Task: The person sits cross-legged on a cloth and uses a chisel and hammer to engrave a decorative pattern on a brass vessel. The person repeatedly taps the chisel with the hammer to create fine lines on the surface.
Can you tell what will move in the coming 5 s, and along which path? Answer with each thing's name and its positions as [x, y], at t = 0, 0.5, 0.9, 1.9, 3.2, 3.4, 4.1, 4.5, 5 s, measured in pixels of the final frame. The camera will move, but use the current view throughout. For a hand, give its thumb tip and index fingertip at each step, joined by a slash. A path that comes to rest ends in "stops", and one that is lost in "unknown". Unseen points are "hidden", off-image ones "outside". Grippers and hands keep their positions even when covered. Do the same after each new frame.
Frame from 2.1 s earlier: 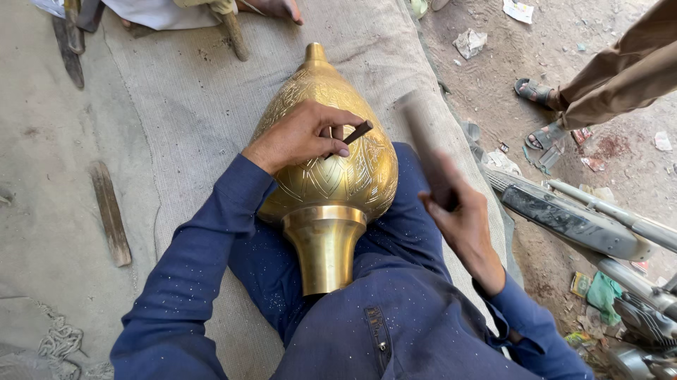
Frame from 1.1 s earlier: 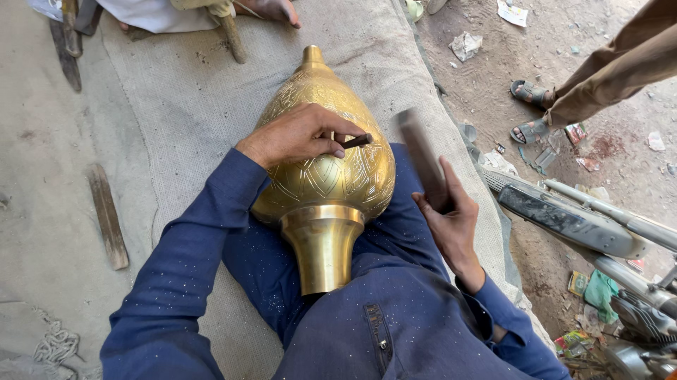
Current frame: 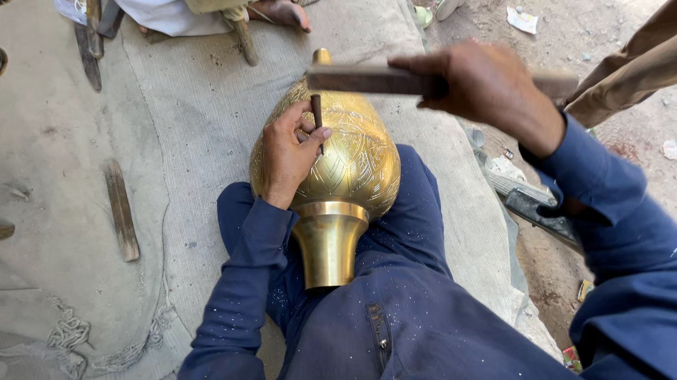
small dark metal chisel: [318, 122] [302, 132] [301, 131] [320, 125] [306, 132] [308, 132] [328, 125] [344, 127] [358, 139]
flat wooden hammer stick: [434, 82] [416, 53] [365, 43] [452, 86] [381, 54] [433, 59] [459, 76] [456, 135] [460, 175]
left hand: [328, 132]/[319, 105] [316, 131]/[296, 117] [314, 129]/[284, 113] [331, 133]/[312, 98] [320, 132]/[287, 114] [322, 134]/[289, 115] [339, 132]/[323, 99] [349, 141]/[351, 103] [356, 156]/[375, 123]
right hand: [420, 102]/[396, 67] [396, 79]/[348, 47] [354, 73]/[306, 17] [426, 107]/[394, 76] [374, 84]/[347, 23] [393, 90]/[352, 40] [424, 105]/[398, 49] [445, 165]/[440, 111] [435, 196]/[470, 150]

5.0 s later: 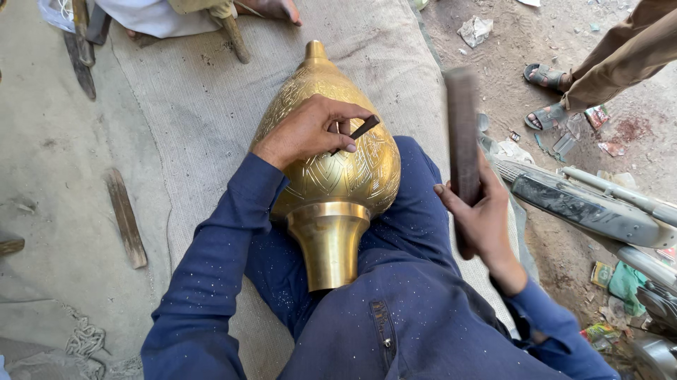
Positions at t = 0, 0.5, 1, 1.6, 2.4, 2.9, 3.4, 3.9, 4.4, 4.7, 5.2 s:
small dark metal chisel: [357, 133] [355, 129] [357, 130] [337, 119] [318, 120] [314, 124] [309, 132] [308, 134] [310, 129] [316, 125] [317, 124]
flat wooden hammer stick: [463, 164] [426, 186] [450, 162] [448, 112] [418, 71] [402, 66] [441, 73] [452, 70] [397, 58] [423, 76] [404, 68]
left hand: [356, 150]/[374, 115] [352, 143]/[370, 112] [354, 145]/[373, 115] [341, 133]/[343, 97] [330, 128]/[317, 94] [326, 129]/[307, 97] [322, 134]/[302, 112] [323, 136]/[294, 113] [323, 132]/[297, 108] [329, 130]/[304, 99] [331, 130]/[308, 98]
right hand: [439, 187]/[473, 137] [419, 216]/[440, 171] [419, 186]/[449, 144] [429, 142]/[449, 88] [413, 100]/[402, 35] [406, 96]/[369, 31] [403, 101]/[357, 60] [404, 96]/[354, 50] [377, 95]/[335, 21] [407, 107]/[381, 35] [397, 104]/[367, 20]

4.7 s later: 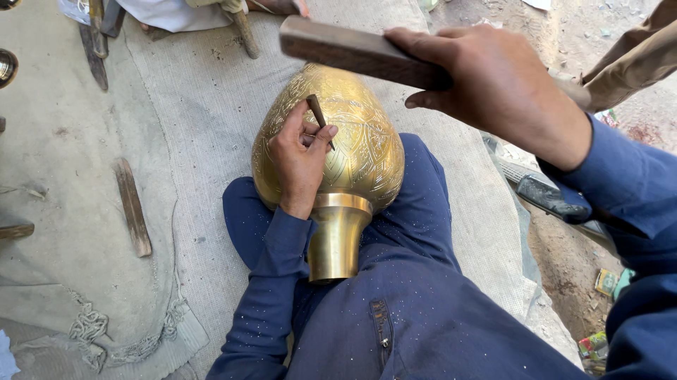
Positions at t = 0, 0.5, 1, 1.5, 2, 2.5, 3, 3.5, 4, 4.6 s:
small dark metal chisel: [322, 121] [323, 121] [343, 120] [359, 130] [331, 120] [337, 118] [348, 125] [358, 136] [352, 128] [332, 119]
flat wooden hammer stick: [428, 72] [410, 63] [446, 126] [443, 155] [426, 156] [441, 89] [447, 126] [431, 157] [437, 157] [434, 106]
left hand: [334, 126]/[311, 95] [336, 126]/[314, 94] [351, 133]/[348, 95] [359, 147]/[372, 113] [339, 130]/[334, 98] [345, 130]/[341, 94] [348, 140]/[354, 107] [355, 152]/[368, 119] [352, 143]/[364, 110] [340, 134]/[335, 97]
right hand: [412, 103]/[388, 31] [402, 99]/[375, 15] [443, 160]/[430, 98] [427, 195]/[449, 142] [423, 189]/[436, 138] [423, 122]/[436, 56] [435, 168]/[457, 112] [427, 196]/[447, 151] [422, 190]/[446, 145] [432, 135]/[421, 85]

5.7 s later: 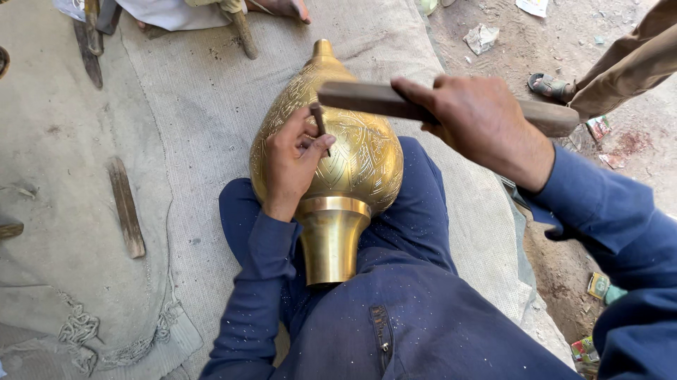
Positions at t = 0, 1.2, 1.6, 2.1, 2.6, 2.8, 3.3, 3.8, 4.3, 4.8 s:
small dark metal chisel: [322, 129] [318, 129] [315, 133] [313, 133] [322, 128] [328, 127] [341, 130] [349, 138] [355, 141] [349, 116]
flat wooden hammer stick: [444, 108] [400, 76] [422, 83] [456, 86] [421, 74] [441, 87] [447, 120] [445, 159] [421, 175] [413, 168]
left hand: [333, 136]/[319, 106] [331, 137]/[313, 106] [327, 138]/[306, 112] [326, 138]/[301, 109] [335, 135]/[313, 102] [339, 136]/[325, 102] [347, 145]/[346, 106] [349, 153]/[360, 117] [349, 161]/[367, 127] [349, 131]/[363, 95]
right hand: [418, 127]/[395, 79] [402, 101]/[374, 36] [394, 103]/[356, 51] [419, 111]/[379, 59] [415, 104]/[393, 33] [430, 120]/[414, 54] [429, 165]/[451, 89] [425, 201]/[454, 145] [422, 215]/[442, 169] [407, 202]/[429, 157]

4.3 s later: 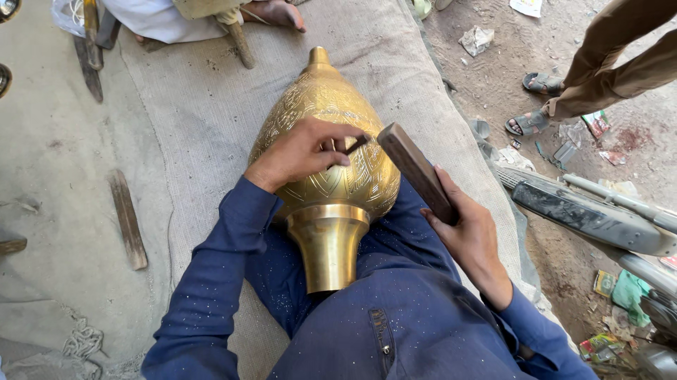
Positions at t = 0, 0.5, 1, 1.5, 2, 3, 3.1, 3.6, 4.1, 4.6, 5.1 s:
small dark metal chisel: [353, 147] [346, 121] [350, 121] [336, 117] [327, 118] [301, 123] [301, 124] [311, 119] [321, 118] [330, 116] [339, 119]
flat wooden hammer stick: [421, 177] [412, 171] [438, 129] [435, 109] [441, 97] [395, 36] [359, 26] [425, 52] [430, 68] [428, 99] [428, 111]
left hand: [348, 166]/[364, 132] [347, 136]/[360, 101] [352, 137]/[366, 102] [345, 128]/[345, 90] [338, 127]/[332, 92] [315, 123]/[289, 102] [316, 121]/[290, 99] [326, 120]/[310, 92] [336, 121]/[327, 88] [339, 126]/[341, 90] [346, 130]/[353, 93]
right hand: [423, 218]/[441, 171] [408, 205]/[428, 159] [418, 151]/[435, 108] [413, 133]/[427, 77] [425, 126]/[399, 78] [368, 79]/[315, 32] [350, 69]/outside [404, 94]/[362, 44] [406, 101]/[377, 46] [407, 130]/[414, 60] [409, 143]/[407, 85]

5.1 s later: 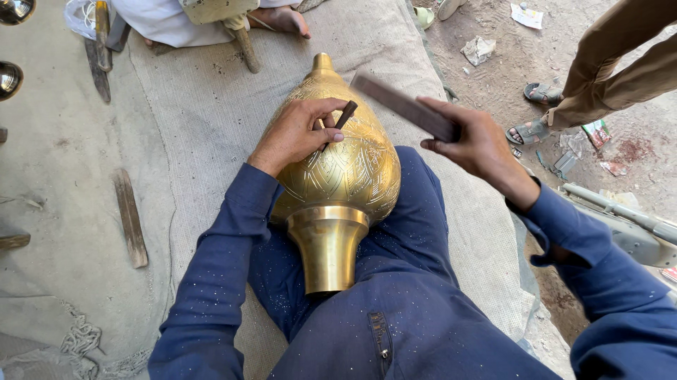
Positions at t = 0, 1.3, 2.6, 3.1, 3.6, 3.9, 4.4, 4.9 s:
small dark metal chisel: [341, 123] [306, 128] [345, 127] [347, 120] [348, 123] [338, 119] [319, 119] [305, 124]
flat wooden hammer stick: [428, 118] [375, 45] [439, 125] [430, 157] [429, 134] [444, 115] [406, 58] [421, 48]
left hand: [348, 135]/[355, 99] [318, 125]/[289, 106] [353, 141]/[360, 101] [351, 135]/[365, 98] [352, 137]/[368, 100] [347, 130]/[352, 91] [331, 124]/[320, 89] [317, 124]/[293, 104]
right hand: [410, 149]/[409, 92] [361, 83]/[328, 13] [435, 162]/[436, 107] [415, 193]/[436, 142] [412, 166]/[423, 112] [424, 132]/[436, 82] [390, 89]/[372, 23] [390, 81]/[351, 26]

